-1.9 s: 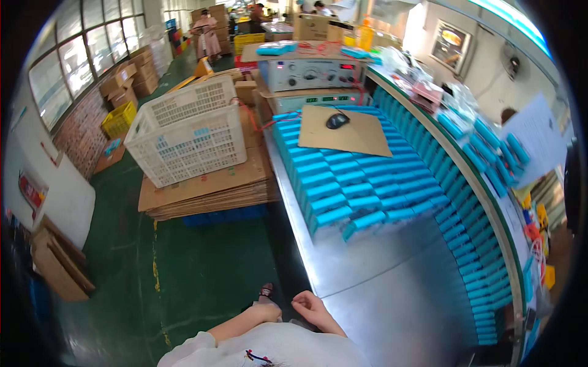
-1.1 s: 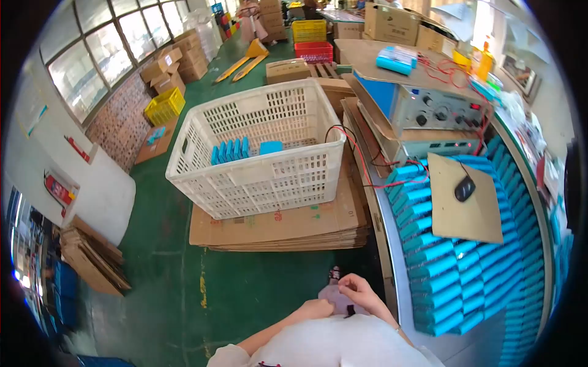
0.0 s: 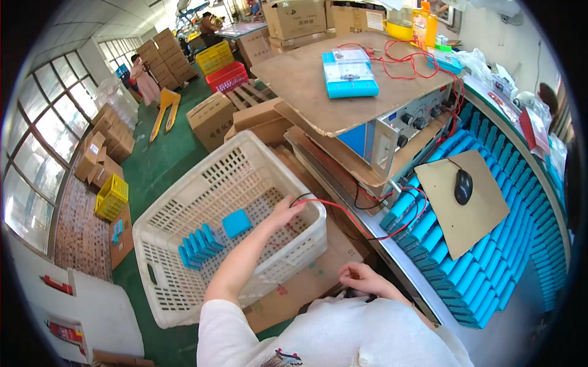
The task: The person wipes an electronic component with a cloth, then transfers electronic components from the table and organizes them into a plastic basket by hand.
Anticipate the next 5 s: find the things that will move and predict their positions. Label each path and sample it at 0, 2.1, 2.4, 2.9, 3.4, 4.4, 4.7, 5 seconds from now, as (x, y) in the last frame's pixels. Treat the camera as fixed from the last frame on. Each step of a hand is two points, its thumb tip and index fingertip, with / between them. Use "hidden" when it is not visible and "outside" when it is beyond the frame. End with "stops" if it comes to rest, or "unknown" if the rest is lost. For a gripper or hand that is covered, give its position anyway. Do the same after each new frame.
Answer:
red and black test leads: (342, 208) (297, 98) (371, 57) (395, 17) (343, 76) (376, 85) (396, 93) (410, 110)
left hand: (307, 206)/(298, 202) outside/(312, 1) (340, 59)/(333, 66) (389, 42)/(380, 55) (300, 80)/(298, 78) (326, 96)/(329, 66) (353, 101)/(350, 71) (405, 219)/(411, 206)
right hand: (341, 281)/(340, 275) (419, 14)/(404, 11) (412, 61)/(410, 69) (473, 51)/(455, 36) (381, 74)/(384, 73) (390, 101)/(388, 68) (439, 140)/(442, 111) (467, 209)/(471, 200)

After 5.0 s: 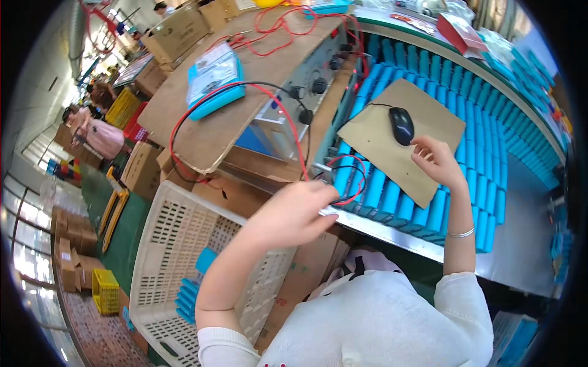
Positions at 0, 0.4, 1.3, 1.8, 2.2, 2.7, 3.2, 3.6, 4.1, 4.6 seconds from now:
black computer mouse: (401, 126) (401, 126) (409, 117) (405, 111) (388, 114) hidden hidden hidden (375, 120) (380, 124)
square cardboard sheet: (400, 142) (400, 142) (405, 141) (413, 145) (470, 159) (436, 114) (404, 124) (378, 108) (331, 109) (330, 105)
left hand: (335, 216)/(336, 198) (403, 209)/(399, 195) (425, 148)/(405, 130) (413, 134)/(403, 110) (394, 127)/(380, 112) (402, 147)/(392, 131) (301, 202)/(298, 196) (283, 209)/(280, 203) (293, 212)/(291, 208) (360, 132)/(343, 108)
right hand: (414, 155)/(414, 143) (436, 157)/(442, 137) (434, 131)/(444, 105) (459, 127)/(461, 124) (528, 160)/(525, 148) (512, 135)/(506, 129) (477, 126)/(470, 125) (436, 116)/(434, 112) (368, 121)/(371, 100) (373, 133)/(386, 96)

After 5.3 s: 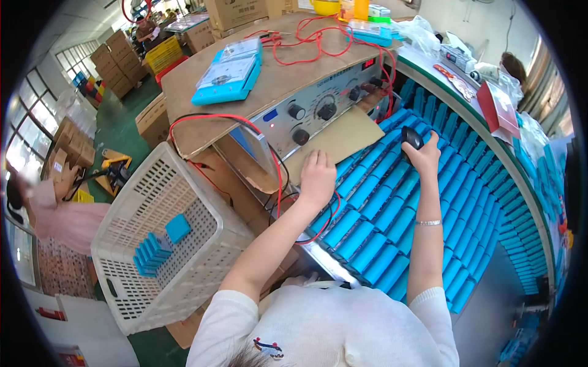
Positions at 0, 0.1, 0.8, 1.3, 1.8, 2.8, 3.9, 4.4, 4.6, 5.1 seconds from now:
black computer mouse: (412, 139) (413, 126) (357, 122) stops
white plastic basket: (168, 240) (168, 240) (168, 240) (164, 243) (172, 248) (181, 254) (198, 250) stops
blue plastic meter: (177, 228) (177, 228) (177, 228) (177, 228) (177, 228) (186, 233) (177, 239) (188, 252) (191, 264) (191, 264)
left hand: (325, 168)/(325, 153) (326, 170)/(327, 155) (347, 183)/(345, 171) (208, 258)/(195, 257) (227, 279)/(222, 279) (204, 251)/(201, 231) (191, 249)/(191, 245) (206, 242)/(202, 248) (235, 290)/(228, 287) (402, 319)/(410, 294)
right hand: (405, 144)/(434, 132) (406, 132)/(434, 121) (373, 149)/(385, 125) (385, 225)/(378, 202) (352, 261)/(342, 239) (224, 263)/(223, 255) (229, 259)/(227, 256) (237, 267)/(238, 265) (279, 309)/(282, 306) (416, 328)/(446, 317)

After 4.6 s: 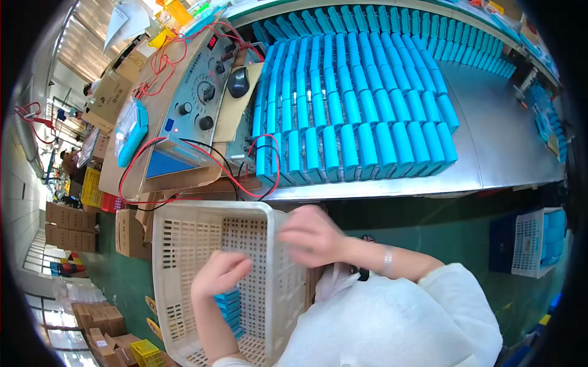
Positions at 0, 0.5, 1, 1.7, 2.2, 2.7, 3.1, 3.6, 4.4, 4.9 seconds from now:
blue plastic meter: (402, 145) (402, 145) (403, 145) (428, 177) (447, 200) (510, 203) (510, 155) (508, 119) (513, 118) (513, 118)
left hand: (250, 263)/(246, 268) (411, 165)/(393, 141) (408, 166)/(398, 135) (436, 211)/(419, 158) (472, 228)/(474, 171) (527, 230)/(531, 183) (526, 177)/(523, 141) (522, 134)/(513, 106) (542, 137)/(541, 123) (555, 146)/(554, 141)
right hand: (292, 244)/(285, 234) (433, 161)/(447, 131) (420, 171)/(421, 142) (461, 187)/(477, 153) (480, 232)/(515, 206) (541, 232)/(552, 220) (543, 199)/(547, 186) (555, 167)/(554, 165) (561, 161)/(561, 159) unknown

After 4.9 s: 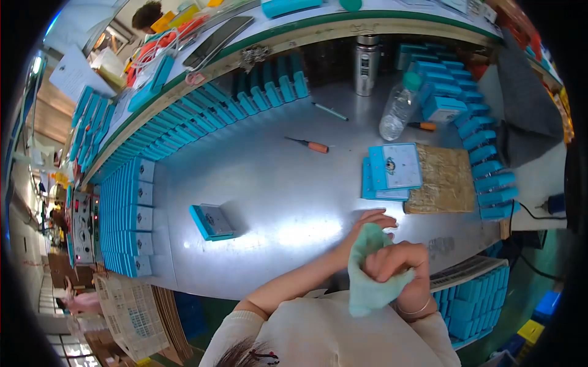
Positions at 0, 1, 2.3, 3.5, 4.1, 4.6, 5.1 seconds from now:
light green cloth: (372, 272) (256, 275) (202, 278) (208, 267) (195, 265) (186, 266) (203, 256)
clear bottle with green cap: (399, 108) (393, 104) (171, 256) (177, 247) (280, 174) (273, 183) (273, 183)
left hand: (387, 240)/(391, 226) (255, 253)/(279, 257) (189, 263)/(200, 261) (196, 251)/(208, 248) (184, 253)/(194, 250) (176, 254)/(182, 251) (196, 253)/(200, 247)
right hand: (381, 292)/(379, 280) (378, 96)/(402, 84) (177, 261)/(174, 261) (189, 246)/(179, 242) (274, 173)/(292, 155) (274, 202)/(298, 194) (202, 269)/(201, 251)

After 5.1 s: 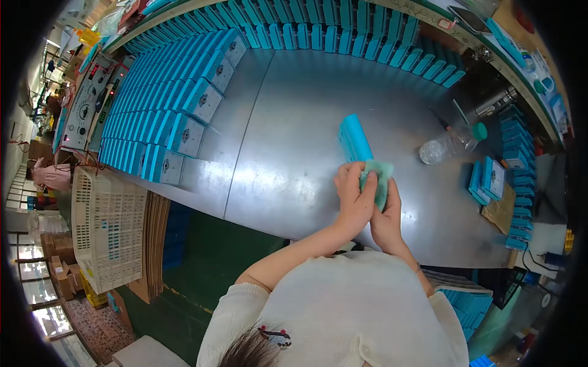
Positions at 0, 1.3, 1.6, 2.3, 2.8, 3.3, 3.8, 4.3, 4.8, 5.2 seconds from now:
blue plastic meter: (355, 139) (354, 134) (356, 136) (358, 140) (355, 141) (356, 144) (354, 138) (334, 166) (289, 199) (213, 196)
light green cloth: (378, 182) (354, 156) (359, 155) (365, 169) (384, 167) (336, 115) (354, 162) (402, 193) (387, 172) (387, 172)
left hand: (372, 175)/(369, 169) (362, 164)/(347, 117) (363, 163)/(346, 118) (362, 165)/(344, 117) (362, 164)/(345, 118) (364, 164)/(347, 119) (363, 166)/(346, 117) (348, 190)/(321, 137) (310, 223)/(265, 177) (225, 216)/(191, 174)
right hand: (364, 198)/(370, 174) (360, 151)/(355, 142) (363, 150)/(362, 143) (369, 164)/(369, 160) (388, 161)/(389, 156) (343, 106)/(344, 104) (368, 161)/(367, 157) (410, 191)/(411, 186) (422, 170)/(451, 170) (405, 162)/(434, 164)

